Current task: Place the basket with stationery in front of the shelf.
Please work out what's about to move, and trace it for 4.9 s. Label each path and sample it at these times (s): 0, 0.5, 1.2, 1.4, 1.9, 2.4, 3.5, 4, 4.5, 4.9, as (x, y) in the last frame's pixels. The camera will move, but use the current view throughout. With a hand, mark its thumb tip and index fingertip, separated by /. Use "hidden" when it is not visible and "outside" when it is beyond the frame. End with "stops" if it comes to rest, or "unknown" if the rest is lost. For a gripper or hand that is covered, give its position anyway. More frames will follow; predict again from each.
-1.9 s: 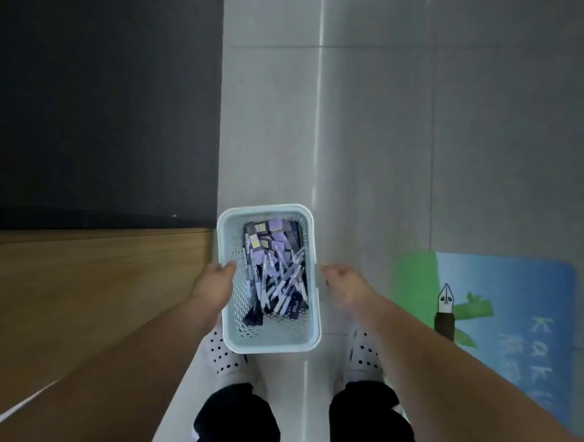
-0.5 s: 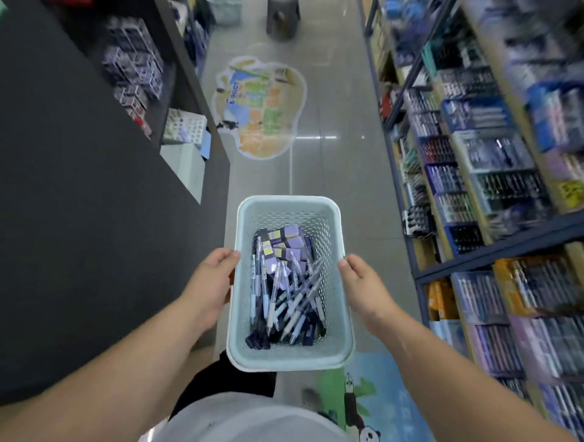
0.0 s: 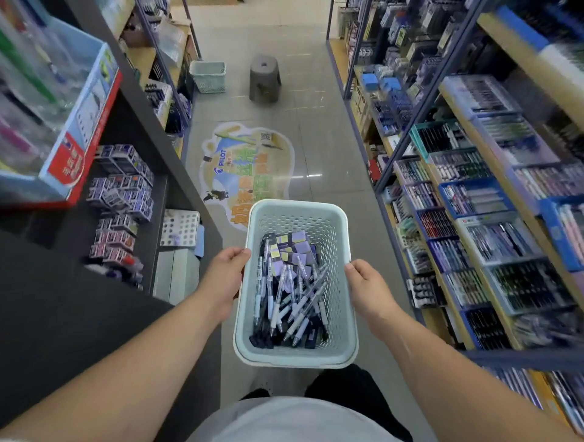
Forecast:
pale green perforated plastic basket: (296, 283) (309, 135) (269, 35) (262, 17) outside outside outside outside (209, 48) (209, 69)
bunch of translucent pens: (290, 299) (309, 144) (268, 41) (261, 23) outside outside outside outside (211, 48) (212, 70)
left hand: (249, 249)/(254, 256) (271, 119)/(275, 124) (241, 23)/(244, 31) (236, 8)/(238, 12) outside outside outside (198, 1)/(198, 1) (205, 52)/(206, 54) (203, 72)/(204, 70)
right hand: (347, 263)/(347, 281) (342, 116)/(343, 130) (294, 20)/(294, 31) (285, 6)/(285, 14) outside outside outside outside (205, 44)/(207, 45) (205, 66)/(207, 67)

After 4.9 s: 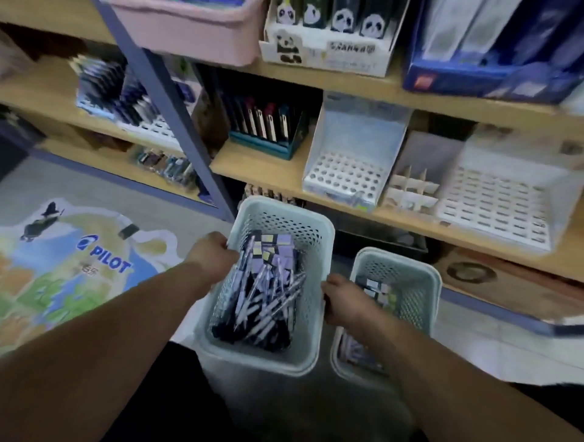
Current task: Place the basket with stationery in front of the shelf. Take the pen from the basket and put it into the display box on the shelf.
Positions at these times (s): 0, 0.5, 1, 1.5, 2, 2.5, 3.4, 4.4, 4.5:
pale green perforated plastic basket: (267, 285) (274, 297) (271, 292) (274, 295) stops
bunch of translucent pens: (263, 299) (272, 311) (274, 301) (274, 301) (284, 302) (280, 303) (276, 310) (288, 301) (285, 301)
left hand: (232, 253)/(227, 256) (242, 267)/(240, 267) (249, 268)/(245, 269) (244, 277)/(242, 277) (245, 291)/(241, 287) (245, 291)/(235, 294) stops
right hand: (323, 287)/(315, 291) (322, 307)/(315, 305) (310, 300)/(304, 302) (267, 309)/(294, 299) (283, 303)/(303, 305) (279, 292)/(289, 296) (273, 291)/(279, 298) (274, 301)/(279, 306) (269, 300)/(276, 302)

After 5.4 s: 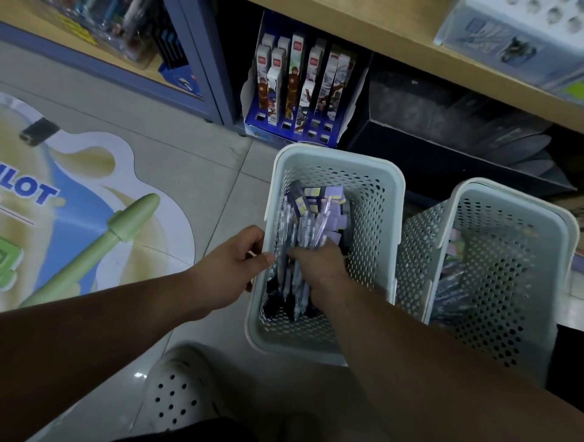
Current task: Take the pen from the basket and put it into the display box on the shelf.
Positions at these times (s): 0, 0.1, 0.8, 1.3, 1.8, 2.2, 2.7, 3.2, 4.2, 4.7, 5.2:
bunch of translucent pens: (304, 258) (298, 255) (294, 251) (304, 251) (527, 258) (483, 292) (436, 276) (436, 292) (450, 291) stops
single translucent pen: (315, 275) (315, 275) (315, 275) (315, 275) (315, 275) (315, 275) (315, 275) (315, 275) (305, 270) (299, 270) (504, 235)
left hand: (271, 252)/(259, 257) (272, 251)/(259, 256) (272, 251)/(262, 256) (272, 250)/(260, 252) (347, 248)/(336, 237) (447, 306)/(428, 284) (432, 297)/(425, 277) (377, 257)/(378, 243) (265, 241)/(266, 251) (268, 241)/(259, 238) (436, 238)/(424, 227)
right hand: (288, 251)/(294, 242) (282, 250)/(288, 238) (276, 245)/(286, 231) (285, 239)/(293, 235) (491, 252)/(483, 237) (457, 290)/(465, 278) (430, 299)/(433, 273) (421, 319)/(446, 269) (321, 264)/(317, 258) (320, 269)/(315, 259) (482, 250)/(487, 261)

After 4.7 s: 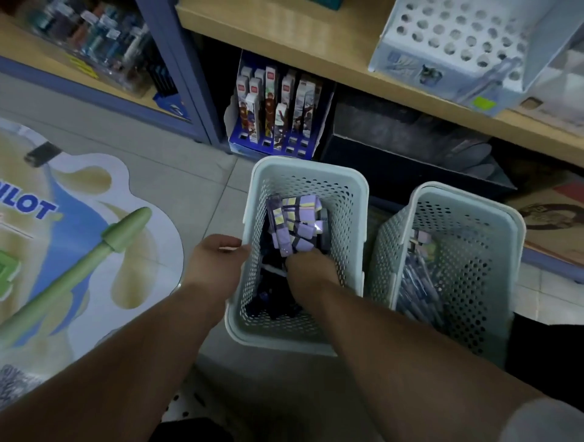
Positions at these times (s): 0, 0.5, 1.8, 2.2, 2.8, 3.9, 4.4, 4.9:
single translucent pen: (279, 272) (441, 224) hidden hidden hidden hidden hidden hidden
bunch of green- and pink-capped lead refill cases: (422, 249) hidden (423, 253) (419, 266) (417, 255) (422, 244) stops
left hand: (247, 241)/(239, 239) (387, 228)/(376, 220) (404, 248)/(397, 220) (403, 250)/(396, 224) (400, 250)/(396, 226) (400, 251)/(399, 230) stops
right hand: (299, 270)/(295, 262) (433, 241)/(438, 250) (420, 268)/(414, 262) (422, 285)/(412, 281) (405, 258)/(413, 261) (406, 226)/(404, 248) (400, 227)/(400, 243) (396, 231)/(410, 237)

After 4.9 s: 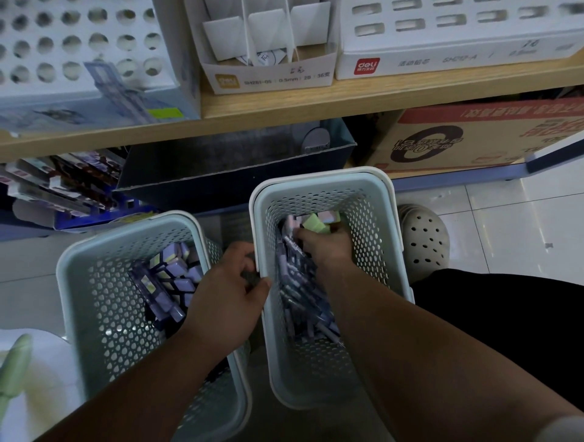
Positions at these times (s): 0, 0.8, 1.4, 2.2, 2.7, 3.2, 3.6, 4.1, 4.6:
pale green perforated plastic basket: (151, 328) (151, 328) (151, 328) (151, 328) (151, 328) (154, 342) (152, 338) stops
bunch of green- and pink-capped lead refill cases: (318, 230) (313, 225) (332, 218) (336, 183) (154, 316) (156, 307) (158, 302) stops
pair of pink-capped lead refill cases: hidden hidden hidden hidden hidden hidden hidden (331, 227) (315, 227)
left hand: (268, 274)/(261, 252) (270, 274)/(261, 250) (270, 273)/(262, 254) (199, 260)/(196, 242) (75, 356)/(72, 343) (84, 352)/(90, 349) (76, 323)/(57, 304) (263, 255)/(252, 226) (263, 261)/(253, 232)
right hand: (287, 230)/(311, 225) (293, 232)/(301, 223) (315, 217)/(321, 205) (316, 172)/(335, 163) (133, 322)/(140, 310) (132, 330)/(166, 293) (189, 233)/(183, 240) (326, 241)/(328, 239) (312, 227)/(314, 231)

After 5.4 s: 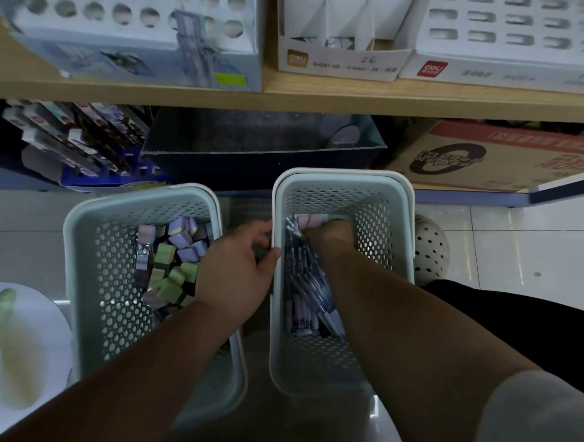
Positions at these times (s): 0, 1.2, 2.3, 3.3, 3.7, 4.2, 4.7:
pale green perforated plastic basket: (153, 303) (153, 303) (173, 284) (160, 278) stops
pair of pink-capped lead refill cases: (311, 223) (335, 209) (178, 270) hidden hidden hidden hidden
left hand: (277, 245)/(273, 216) (266, 252)/(264, 214) (94, 283)/(100, 264) (287, 292)/(258, 278) (279, 295)/(244, 296) (276, 297)/(249, 297) (276, 299)/(252, 299)
right hand: (303, 229)/(310, 231) (328, 196)/(335, 202) (162, 268)/(178, 267) (327, 289)/(334, 285) (301, 305)/(321, 291) (320, 280)/(323, 285) (285, 278)/(305, 273)

